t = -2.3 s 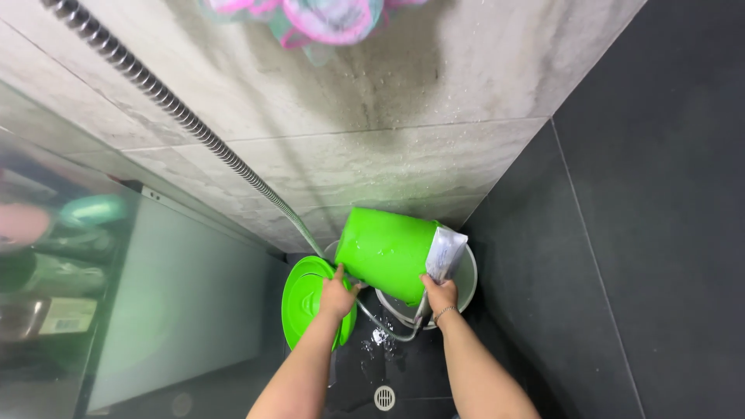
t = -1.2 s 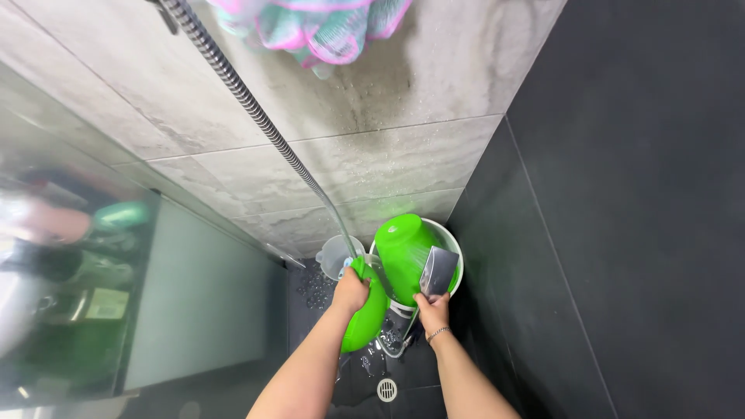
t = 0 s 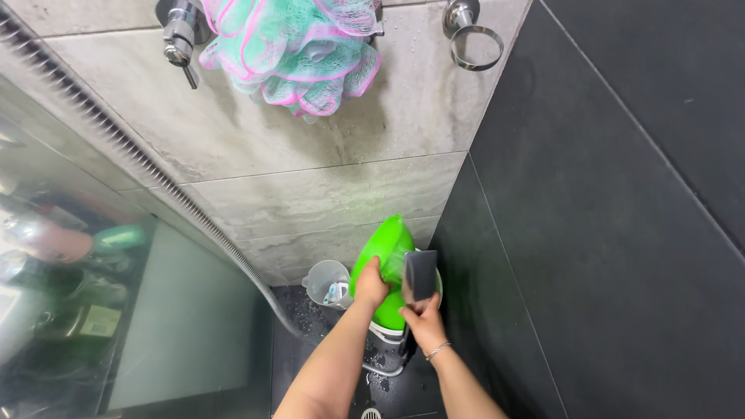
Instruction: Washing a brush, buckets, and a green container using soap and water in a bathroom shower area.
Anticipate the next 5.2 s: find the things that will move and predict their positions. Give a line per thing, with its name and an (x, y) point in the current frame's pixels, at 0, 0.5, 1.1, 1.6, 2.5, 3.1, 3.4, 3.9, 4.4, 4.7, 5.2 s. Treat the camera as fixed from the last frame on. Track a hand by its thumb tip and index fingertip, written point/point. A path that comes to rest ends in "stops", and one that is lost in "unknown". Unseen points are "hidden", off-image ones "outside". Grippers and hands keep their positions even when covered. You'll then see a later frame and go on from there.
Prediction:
green domed frog lid: (383, 255) (375, 248) (381, 245) (386, 244) (396, 252) (347, 253) (317, 256) (313, 256) (343, 268) (358, 256) (362, 247)
chrome handheld shower head: (419, 280) (422, 260) (430, 248) (412, 252) (425, 268) (400, 282) (389, 285) (392, 279) (376, 261) (384, 257) (409, 270)
left hand: (390, 285)/(380, 263) (381, 287)/(385, 282) (381, 289)/(387, 284) (388, 285)/(391, 280) (390, 267)/(379, 252) (340, 263)/(326, 252) (313, 269)/(295, 261) (310, 268)/(294, 261) (339, 273)/(328, 265) (357, 270)/(346, 255) (351, 257)/(339, 244)
right hand: (401, 307)/(423, 292) (405, 283)/(425, 274) (410, 269)/(431, 266) (394, 277)/(418, 270) (404, 291)/(426, 285) (384, 305)/(407, 295) (378, 308)/(404, 289) (382, 303)/(409, 282) (368, 292)/(392, 264) (372, 287)/(399, 263) (394, 295)/(417, 281)

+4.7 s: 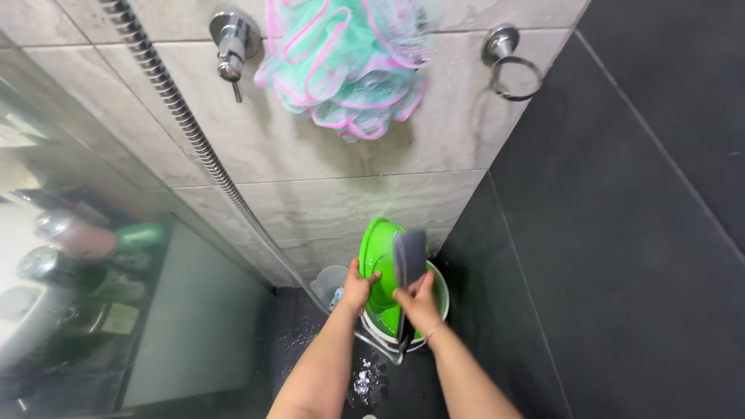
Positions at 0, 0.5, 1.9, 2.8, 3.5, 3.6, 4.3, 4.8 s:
green domed frog lid: (382, 258) (389, 250) (347, 173) (348, 173) (338, 169) (341, 171) (356, 241) (357, 261)
chrome handheld shower head: (409, 262) (439, 282) (431, 12) (521, 58) outside outside (458, 181) (410, 204)
left hand: (381, 272)/(370, 255) (377, 259)/(365, 244) (333, 178)/(327, 143) (333, 182)/(325, 154) (326, 184)/(318, 154) (328, 189)/(322, 159) (335, 257)/(329, 232) (339, 280)/(335, 261)
right hand: (395, 291)/(423, 269) (415, 301)/(439, 289) (387, 73)/(407, 63) (444, 84)/(450, 80) (479, 19)/outside (482, 30)/(523, 2) (456, 191)/(463, 187) (414, 237)/(414, 236)

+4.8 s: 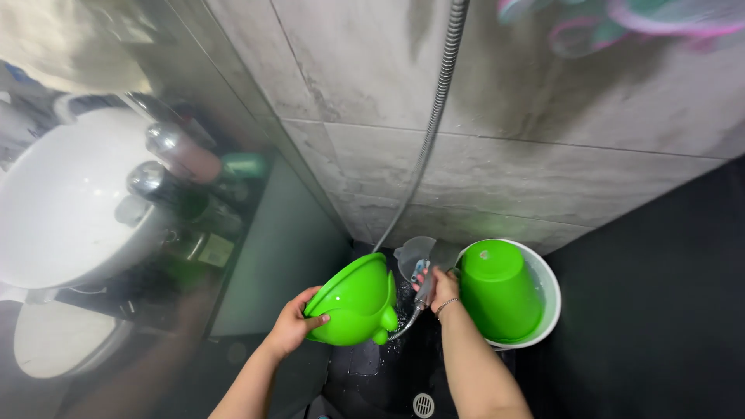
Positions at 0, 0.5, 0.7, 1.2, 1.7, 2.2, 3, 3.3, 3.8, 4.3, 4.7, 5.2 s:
green plastic bucket: (501, 290) (501, 290) (501, 290) (501, 290) (501, 290) (501, 290) (501, 290) (501, 290) (501, 290) (460, 288) (457, 277) (459, 272)
green domed frog lid: (354, 303) (349, 284) (339, 283) (361, 303) (366, 315) (367, 306) (362, 329) (372, 306) (355, 294) stops
chrome handheld shower head: (438, 268) (436, 251) (424, 240) (407, 250) stops
light blue long-handled scrub brush: hidden hidden hidden hidden hidden hidden (423, 320) (429, 317) (394, 311) (414, 257) (417, 239) (428, 238)
left hand: (328, 318)/(328, 290) (331, 303)/(325, 280) (324, 304)/(316, 283) (346, 320)/(342, 298) (350, 331)/(347, 308) (352, 323)/(349, 302) (349, 331)/(335, 321) (356, 315)/(328, 316) (406, 321)/(409, 325) (414, 270)/(417, 267) (422, 256)/(424, 249) (430, 253)/(435, 251)
right hand: (433, 266)/(433, 264) (428, 271)/(436, 260) (422, 278)/(428, 255) (405, 290)/(407, 273) (401, 289)/(411, 280) (408, 306)/(413, 279) (452, 326)/(456, 325) (444, 330)/(451, 327) (410, 336)/(416, 329) (480, 288)/(500, 284) (469, 260)/(486, 258) (478, 272)/(495, 273)

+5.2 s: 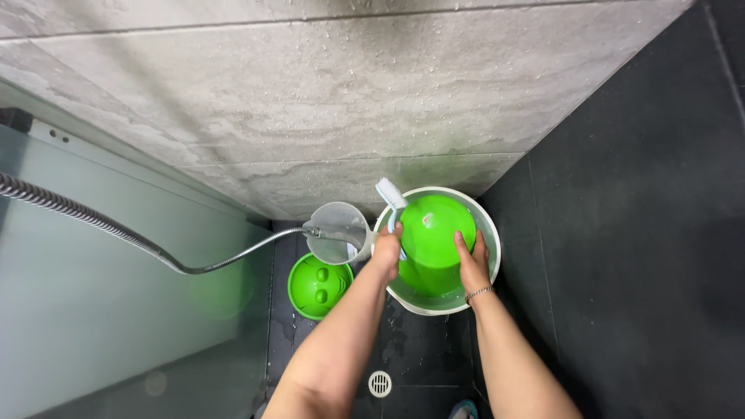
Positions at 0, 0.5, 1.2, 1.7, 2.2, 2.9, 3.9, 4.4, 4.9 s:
green plastic bucket: (434, 242) (446, 247) (448, 247) (457, 240) (434, 239) (369, 305) (359, 334) (356, 294) (356, 294)
light blue long-handled scrub brush: (393, 204) (408, 229) (398, 229) (390, 228) (359, 229) (313, 271) (297, 310) (342, 280) (413, 238)
left hand: (399, 222)/(405, 218) (397, 244)/(394, 224) (389, 248)/(391, 229) (386, 246)/(388, 232) (361, 250)/(363, 238) (316, 292)/(325, 282) (298, 331)/(302, 323) (331, 296)/(331, 290) (399, 254)/(393, 253)
right hand: (458, 234)/(478, 229) (478, 257)/(488, 249) (480, 250)/(498, 255) (512, 250)/(494, 254) (493, 240)/(487, 242) (387, 341)/(396, 324) (379, 373)/(374, 372) (377, 323)/(365, 313) (430, 284)/(429, 273)

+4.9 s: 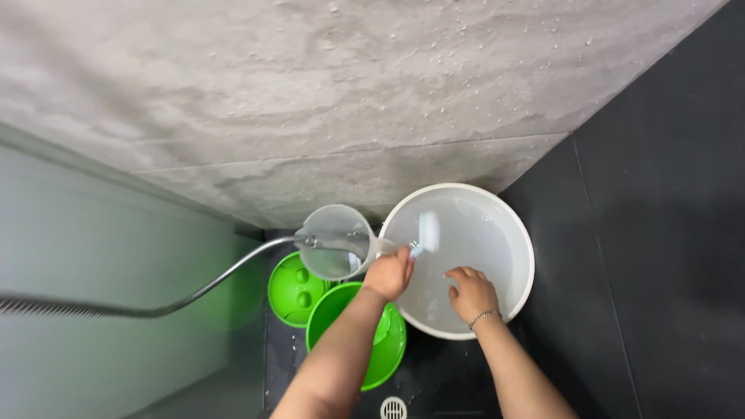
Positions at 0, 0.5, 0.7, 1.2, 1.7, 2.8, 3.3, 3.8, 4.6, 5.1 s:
light blue long-handled scrub brush: (425, 237) (423, 225) (425, 225) (431, 222) (436, 219) (434, 210) (437, 210) (441, 211) stops
left hand: (412, 258)/(404, 257) (414, 254)/(413, 232) (414, 254)/(414, 228) (422, 252)/(421, 225) (425, 247)/(426, 221) (424, 239)/(425, 213) (427, 240)/(427, 214) stops
right hand: (451, 287)/(448, 276) (442, 261)/(444, 255) (435, 240)/(436, 235) (438, 238)/(438, 232) (456, 279)/(454, 270) unknown

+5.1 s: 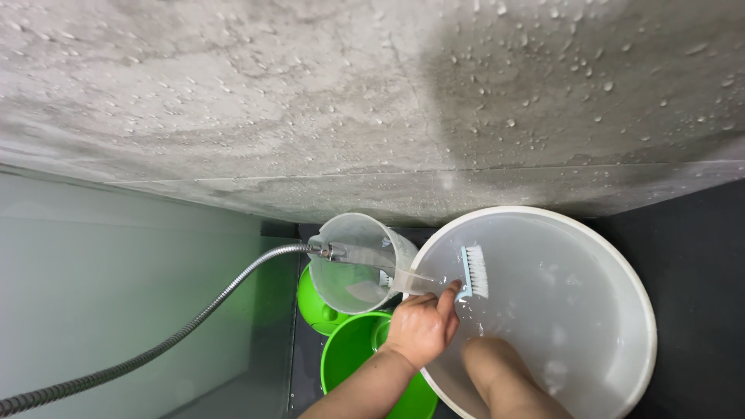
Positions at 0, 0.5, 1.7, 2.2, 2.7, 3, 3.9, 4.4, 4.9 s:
light blue long-handled scrub brush: (471, 277) (453, 275) (197, 405) outside outside outside outside outside outside
left hand: (451, 313)/(455, 284) (437, 311)/(436, 289) outside/(246, 395) outside outside outside outside outside outside
right hand: (441, 268)/(440, 262) (458, 275)/(456, 269) outside/(342, 393) unknown

